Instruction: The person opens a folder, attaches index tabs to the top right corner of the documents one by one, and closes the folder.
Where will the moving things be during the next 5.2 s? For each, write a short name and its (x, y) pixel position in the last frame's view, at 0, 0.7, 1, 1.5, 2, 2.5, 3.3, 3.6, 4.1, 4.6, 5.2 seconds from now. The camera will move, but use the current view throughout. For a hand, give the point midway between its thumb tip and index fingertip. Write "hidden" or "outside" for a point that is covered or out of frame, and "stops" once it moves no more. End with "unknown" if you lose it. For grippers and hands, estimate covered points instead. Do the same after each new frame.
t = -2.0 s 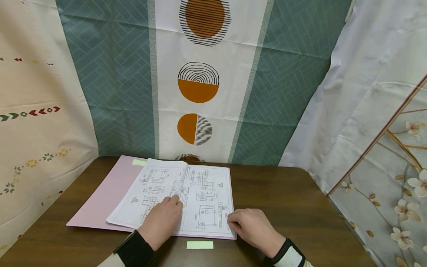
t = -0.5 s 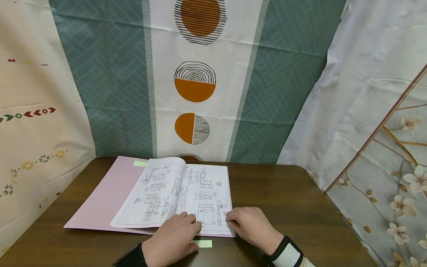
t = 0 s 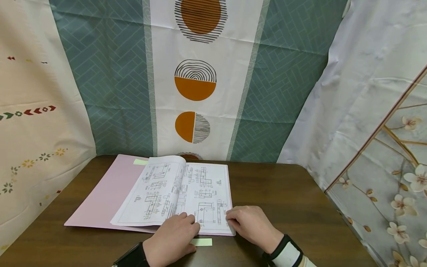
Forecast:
pad of green index tabs: (200, 242) (201, 243) (201, 244) (202, 243) (204, 215) (205, 206) (204, 205) (203, 204) (207, 207) (207, 211) (207, 211)
left hand: (192, 245) (191, 247) (191, 246) (193, 245) (198, 217) (200, 208) (202, 207) (202, 208) (203, 209) (205, 213) (205, 215)
right hand: (225, 223) (225, 223) (226, 223) (226, 222) (223, 214) (207, 207) (208, 208) (209, 207) (211, 206) (211, 205) (212, 203)

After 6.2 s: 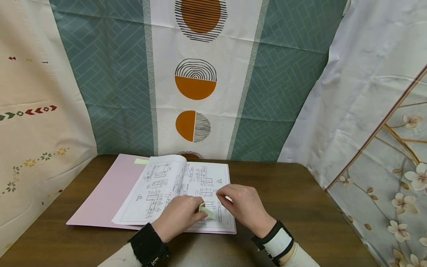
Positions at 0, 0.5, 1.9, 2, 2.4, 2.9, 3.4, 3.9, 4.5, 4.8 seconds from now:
pad of green index tabs: (206, 211) (203, 212) (203, 248) stops
single green index tab: (213, 197) (217, 192) (219, 195) (219, 194) (220, 191) (225, 185) (229, 177) (228, 169) stops
left hand: (202, 215) (201, 215) (194, 248) (196, 243) (202, 214) (200, 214) stops
right hand: (216, 198) (219, 194) (220, 195) (220, 195) (222, 194) (226, 187) (230, 178) (230, 168) stops

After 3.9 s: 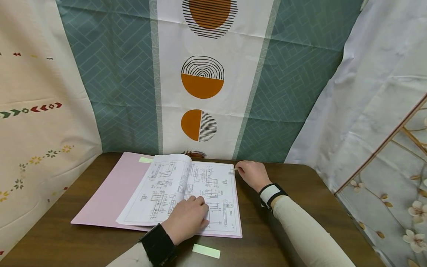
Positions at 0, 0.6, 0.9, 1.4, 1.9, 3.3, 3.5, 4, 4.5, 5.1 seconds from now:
left hand: (204, 219) (205, 218) (205, 219) (205, 218) (205, 219) (230, 183) stops

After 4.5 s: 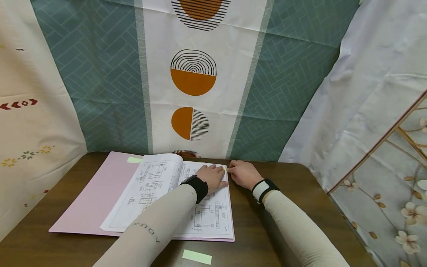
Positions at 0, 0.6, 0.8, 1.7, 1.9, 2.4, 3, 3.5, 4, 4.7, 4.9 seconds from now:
left hand: (224, 178) (224, 181) (224, 178) (217, 178) (215, 179) (205, 184) (181, 192) (162, 199) (139, 209) (98, 214) (85, 214)
right hand: (227, 173) (227, 173) (227, 173) (227, 174) (227, 175) (229, 186) (231, 208) (225, 222) (225, 233) (225, 241) (225, 241)

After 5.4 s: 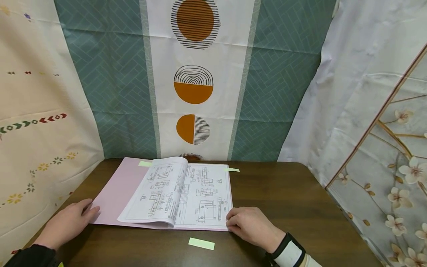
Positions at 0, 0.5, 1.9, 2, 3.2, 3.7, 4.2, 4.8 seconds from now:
pink folder with documents: (168, 193) (168, 193) (174, 188) (175, 188) (200, 189) (205, 192) stops
left hand: (91, 207) (90, 207) (118, 166) (123, 165) (197, 191) (201, 201) (201, 206) (202, 206)
right hand: (226, 230) (225, 230) (226, 230) (226, 230) (229, 229) (241, 219) (229, 215) (227, 219)

